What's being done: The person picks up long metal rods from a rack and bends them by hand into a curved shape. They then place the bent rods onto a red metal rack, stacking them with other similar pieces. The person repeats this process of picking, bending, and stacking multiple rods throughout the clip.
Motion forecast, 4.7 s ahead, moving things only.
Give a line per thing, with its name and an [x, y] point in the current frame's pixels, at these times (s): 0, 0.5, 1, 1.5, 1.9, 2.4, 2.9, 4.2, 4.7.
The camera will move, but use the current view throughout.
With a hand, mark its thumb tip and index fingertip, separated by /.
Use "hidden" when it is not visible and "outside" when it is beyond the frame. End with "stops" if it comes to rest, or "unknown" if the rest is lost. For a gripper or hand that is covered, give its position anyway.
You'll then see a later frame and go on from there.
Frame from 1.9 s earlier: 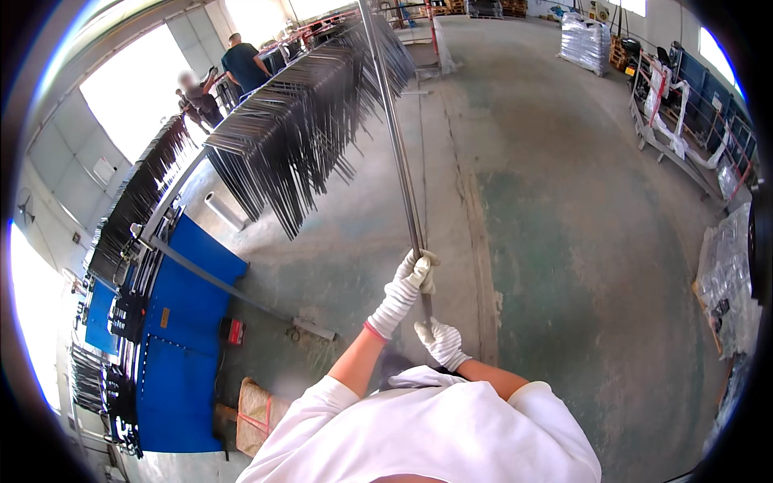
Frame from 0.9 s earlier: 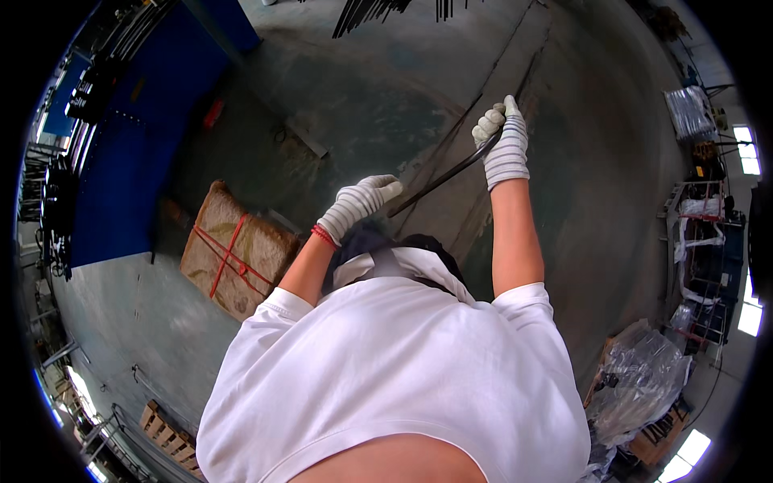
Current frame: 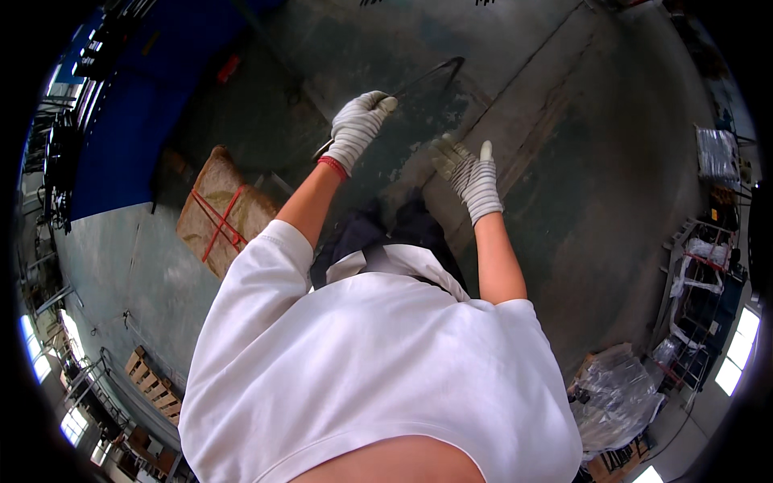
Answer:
U-shaped dark metal rod: [368, 109] [376, 138] [380, 158] [375, 173] [388, 188] [382, 191] [385, 188] [374, 183] [376, 180]
left hand: [392, 105]/[387, 103] [396, 136]/[388, 133] [396, 160]/[395, 151] [392, 171]/[390, 163] [394, 189]/[390, 176] [312, 224]/[323, 222] [317, 210]/[324, 196] [308, 196]/[321, 187] [305, 197]/[317, 187]
right hand: [493, 140]/[449, 137] [457, 153]/[447, 156] [494, 213]/[490, 164] [462, 220]/[463, 193] [411, 183]/[410, 169] [411, 182]/[410, 173] [431, 173]/[436, 147] [437, 168]/[439, 163] [434, 167]/[437, 161]

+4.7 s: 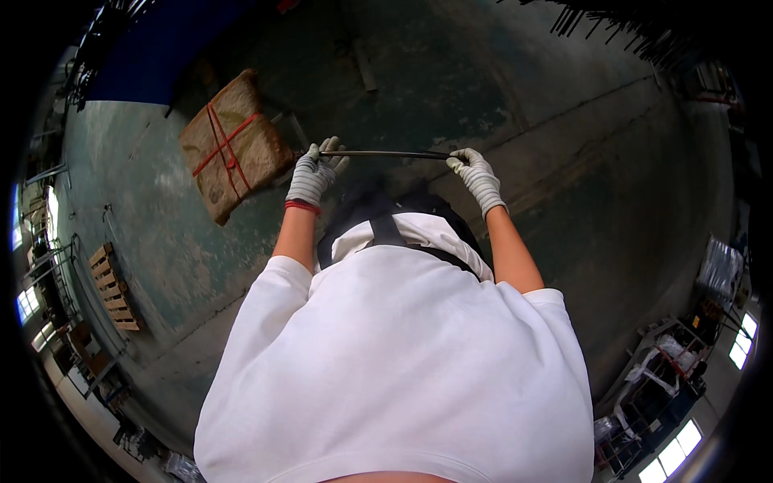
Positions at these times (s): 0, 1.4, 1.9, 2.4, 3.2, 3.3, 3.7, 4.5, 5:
U-shaped dark metal rod: [386, 153] [388, 150] [388, 145] [384, 140] [385, 142] [384, 143] [385, 144] [382, 183] [381, 191]
left hand: [312, 145]/[327, 140] [312, 142]/[328, 137] [314, 137]/[323, 126] [311, 126]/[318, 119] [308, 127]/[320, 125] [308, 127]/[320, 125] [308, 129]/[320, 126] [301, 163]/[306, 163] [297, 162]/[308, 160]
right hand: [449, 162]/[454, 158] [449, 158]/[453, 154] [449, 154]/[456, 152] [442, 154]/[450, 153] [441, 156]/[448, 156] [441, 156]/[447, 157] [440, 157]/[446, 158] [463, 182]/[456, 181] [463, 183]/[453, 182]

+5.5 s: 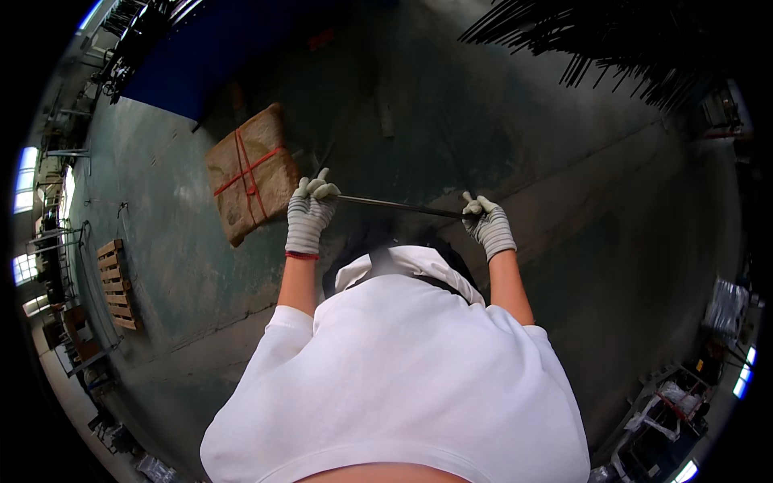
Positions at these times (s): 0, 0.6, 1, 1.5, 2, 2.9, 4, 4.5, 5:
U-shaped dark metal rod: [396, 205] [361, 115] outside outside outside outside outside stops
left hand: [306, 175]/[324, 168] [280, 92]/[292, 83] outside unknown
right hand: [479, 196]/[467, 195] [511, 151]/[484, 161] [460, 6]/[445, 31] outside outside outside [509, 11]/[509, 17] [514, 4]/[512, 8] [593, 65]/[590, 63]

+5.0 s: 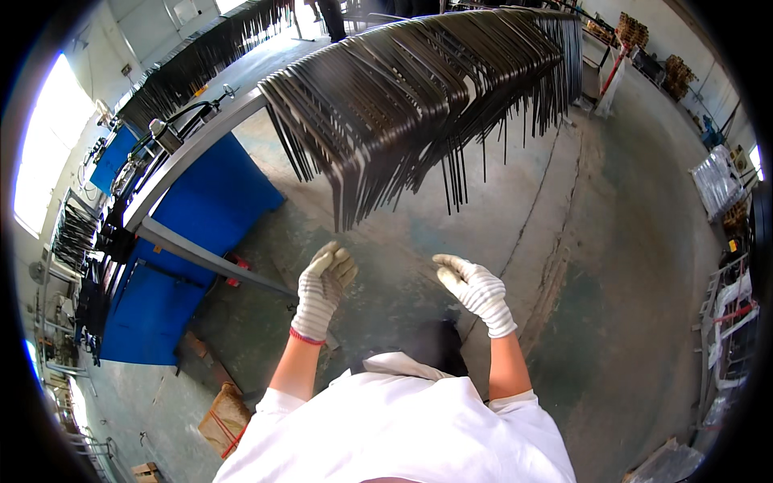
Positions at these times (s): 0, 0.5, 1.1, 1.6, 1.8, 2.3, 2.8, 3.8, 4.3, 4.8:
U-shaped dark metal rod: hidden hidden [397, 87] [387, 91] [383, 88] [377, 92] [373, 94] hidden hidden hidden
left hand: [331, 255]/[337, 245] [424, 162]/[413, 152] [396, 134]/[400, 114] [403, 131]/[404, 117] [406, 135]/[405, 122] [401, 141]/[399, 127] [399, 126]/[386, 101] [382, 120]/[409, 107] [400, 129]/[432, 119] [539, 155]/[533, 132]
right hand: [445, 271]/[444, 260] [518, 207]/[513, 200] [419, 133]/[424, 115] [412, 132]/[418, 125] [413, 130]/[417, 123] [411, 134]/[411, 133] [408, 143]/[412, 146] [483, 95]/[442, 106] [506, 101]/[459, 110] [553, 132]/[521, 135]

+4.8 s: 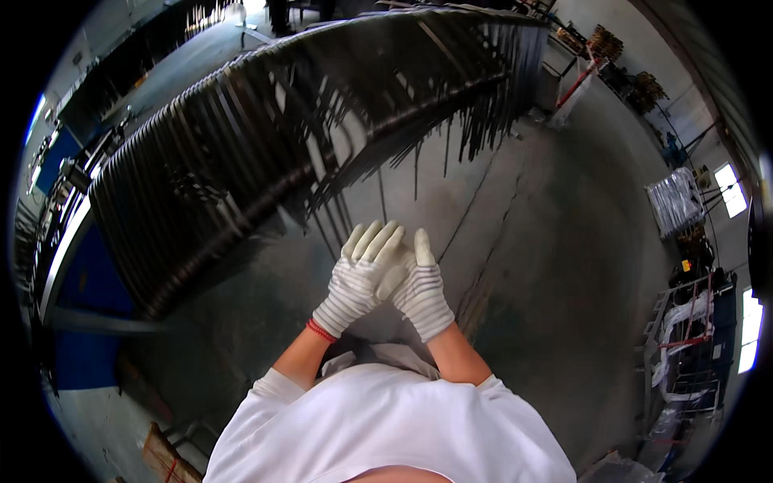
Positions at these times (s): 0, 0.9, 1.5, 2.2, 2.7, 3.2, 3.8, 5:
left hand: [400, 266]/[397, 229] [438, 196]/[433, 194] [527, 163]/[521, 162] [535, 149]/[526, 147] [599, 118]/[597, 114] [595, 125]/[591, 127] [560, 102]/[561, 102] [599, 67]/[599, 62]
right hand: [430, 232]/[381, 229] [634, 180]/[634, 154] [630, 171]/[632, 166] [608, 179]/[605, 177] [628, 163]/[622, 164] [635, 161]/[629, 157] [631, 139]/[629, 142] [621, 102]/[622, 106]

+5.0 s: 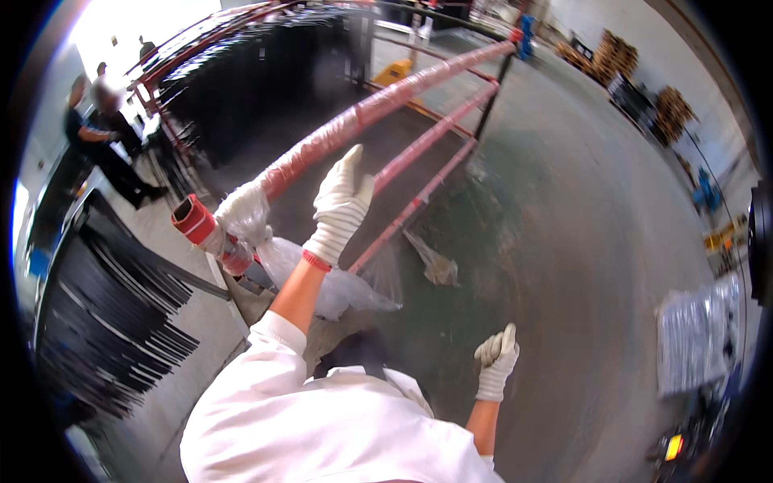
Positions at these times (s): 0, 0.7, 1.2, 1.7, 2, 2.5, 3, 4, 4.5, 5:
left hand: [365, 177]/[357, 148] [360, 109]/[351, 121] [354, 106]/[347, 121] [331, 116]/[323, 134] [328, 118]/[321, 136] [330, 117]/[323, 134] [333, 114]/[326, 132] [334, 114]/[325, 130] stops
right hand: [517, 328]/[501, 356] [491, 176]/[478, 195] [473, 112]/[460, 119] [439, 58]/[432, 56] [409, 73]/[416, 84] [410, 72]/[413, 82] [411, 71]/[416, 82] [410, 72]/[415, 81] [407, 71]/[413, 80] [408, 69]/[411, 75]

